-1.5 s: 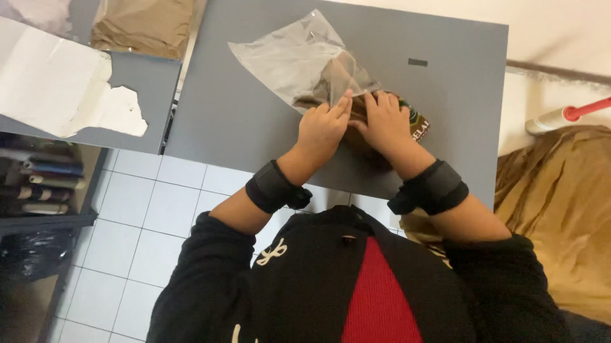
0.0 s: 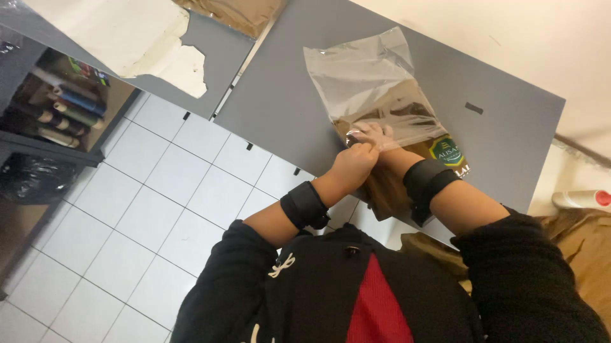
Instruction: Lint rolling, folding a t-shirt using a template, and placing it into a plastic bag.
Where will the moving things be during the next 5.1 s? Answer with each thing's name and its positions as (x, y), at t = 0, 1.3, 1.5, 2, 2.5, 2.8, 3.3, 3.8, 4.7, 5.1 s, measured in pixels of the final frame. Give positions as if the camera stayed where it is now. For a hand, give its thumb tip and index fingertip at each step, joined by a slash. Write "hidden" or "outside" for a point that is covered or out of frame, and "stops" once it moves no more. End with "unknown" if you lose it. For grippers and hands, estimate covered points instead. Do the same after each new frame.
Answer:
folded brown t-shirt: (396, 145) (399, 152) (402, 152) (397, 151) (402, 153) (399, 183) (397, 187) (394, 189) (425, 186) (424, 201)
clear plastic bag: (370, 93) (377, 93) (385, 98) (382, 98) (394, 98) (425, 125) (418, 138) (409, 158) (405, 155) (403, 175)
left hand: (370, 160)/(375, 153) (367, 173)/(378, 159) (368, 174)/(377, 162) (369, 175)/(369, 175) (365, 170)/(367, 169) (360, 172)/(360, 161) (356, 163)/(351, 133) (346, 180)/(349, 158) (342, 167)/(361, 159) (326, 178)/(329, 179)
right hand: (361, 153)/(355, 137) (354, 153)/(340, 133) (374, 157)/(371, 132) (403, 122)/(416, 100) (406, 140)/(431, 119) (415, 214)/(423, 184) (434, 208)/(458, 193) (418, 235)/(434, 237) (430, 235)/(429, 209) (456, 246)/(441, 216)

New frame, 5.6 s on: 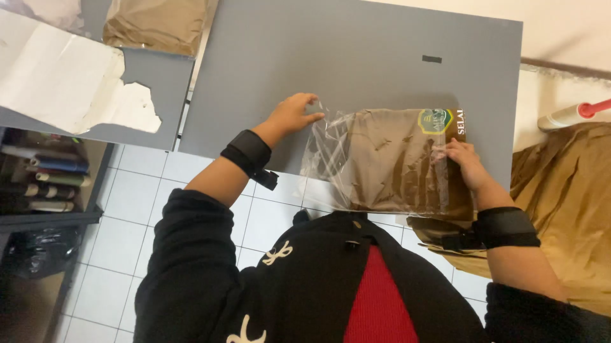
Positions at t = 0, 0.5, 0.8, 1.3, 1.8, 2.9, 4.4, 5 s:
folded brown t-shirt: (409, 162) (406, 164) (406, 163) (400, 158) (417, 150) (417, 138) (428, 144) (419, 135)
clear plastic bag: (377, 159) (372, 160) (370, 158) (361, 154) (374, 143) (388, 128) (413, 104) (413, 97)
left hand: (321, 115)/(314, 97) (304, 106)/(299, 110) (301, 97)/(297, 100) (303, 94)/(294, 87) (360, 96)/(357, 83) (379, 133)/(394, 108) (370, 166)/(376, 159) (378, 143)/(361, 129)
right hand: (450, 156)/(437, 155) (444, 156)/(438, 157) (454, 157)/(439, 157) (427, 160)/(413, 136) (415, 138)/(400, 112) (457, 136)/(455, 115) (403, 193)/(402, 172) (477, 136)/(481, 124)

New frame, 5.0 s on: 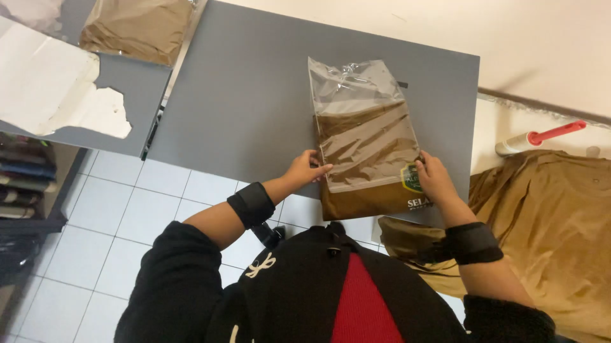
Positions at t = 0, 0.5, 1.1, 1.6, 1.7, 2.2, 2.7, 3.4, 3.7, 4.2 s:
folded brown t-shirt: (368, 160) (365, 182) (365, 188) (349, 165) (348, 163) (356, 137) (358, 118) (340, 117) (340, 117) (340, 137)
clear plastic bag: (363, 126) (361, 139) (370, 161) (347, 140) (355, 144) (353, 136) (370, 104) (341, 126) (341, 126) (339, 148)
left hand: (329, 167)/(316, 153) (323, 176)/(322, 172) (318, 191)/(318, 185) (288, 120)/(298, 107) (272, 103)/(299, 110) (283, 114)/(291, 105) (301, 68)/(308, 59) (281, 196)/(282, 192) (277, 172)/(276, 169) (287, 192)/(276, 186)
right hand: (419, 163)/(423, 153) (407, 184)/(406, 182) (401, 221)/(397, 216) (422, 182)/(401, 167) (421, 180)/(403, 171) (444, 154)/(424, 164) (468, 108)/(450, 128) (399, 204)/(400, 205) (409, 191)/(412, 189) (381, 216)/(388, 207)

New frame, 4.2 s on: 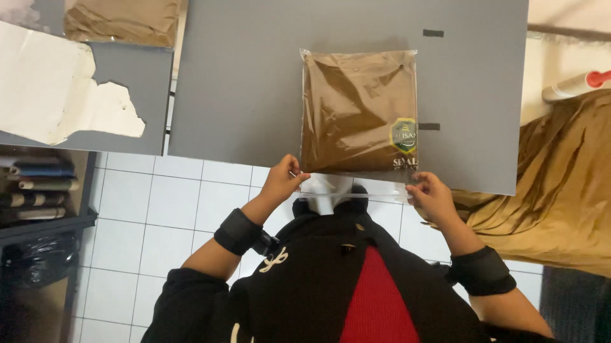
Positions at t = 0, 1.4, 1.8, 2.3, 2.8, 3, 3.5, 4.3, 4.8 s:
folded brown t-shirt: (360, 112) (368, 123) (361, 135) (387, 150) (395, 138) (383, 136) (390, 130) (392, 148) (408, 87)
clear plastic bag: (360, 124) (368, 131) (360, 146) (390, 159) (399, 148) (388, 145) (403, 131) (401, 145) (421, 70)
left hand: (308, 175)/(296, 171) (316, 168)/(311, 174) (305, 179)/(298, 184) (275, 165)/(275, 156) (317, 136)/(338, 119) (315, 131)/(332, 115) (338, 158)/(334, 144) (441, 94)/(431, 91) outside
right hand: (409, 188)/(416, 178) (420, 172)/(416, 174) (403, 190)/(409, 194) (466, 173)/(488, 168) (368, 234)/(370, 221) (347, 221)/(348, 210) (451, 190)/(436, 191) (439, 187)/(423, 189) (512, 59)/(489, 56)

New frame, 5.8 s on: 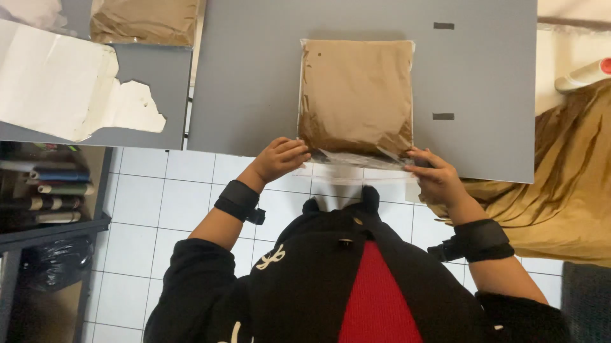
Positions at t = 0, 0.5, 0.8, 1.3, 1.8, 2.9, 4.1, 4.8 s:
folded brown t-shirt: (356, 98) (358, 106) (352, 109) (344, 109) (345, 118) (360, 100) outside outside
clear plastic bag: (356, 109) (358, 108) (352, 110) (344, 111) (345, 120) (360, 100) outside outside
left hand: (303, 162)/(309, 157) (305, 150)/(306, 151) (307, 136)/(305, 136) (301, 140)/(304, 127) (295, 143)/(290, 124) (246, 135)/(249, 130) (111, 124)/(98, 113) (114, 125)/(106, 115)
right hand: (417, 168)/(409, 166) (421, 150)/(416, 155) (411, 146)/(429, 144) (396, 149)/(390, 146) (329, 177)/(335, 148) (382, 147)/(368, 133) outside outside

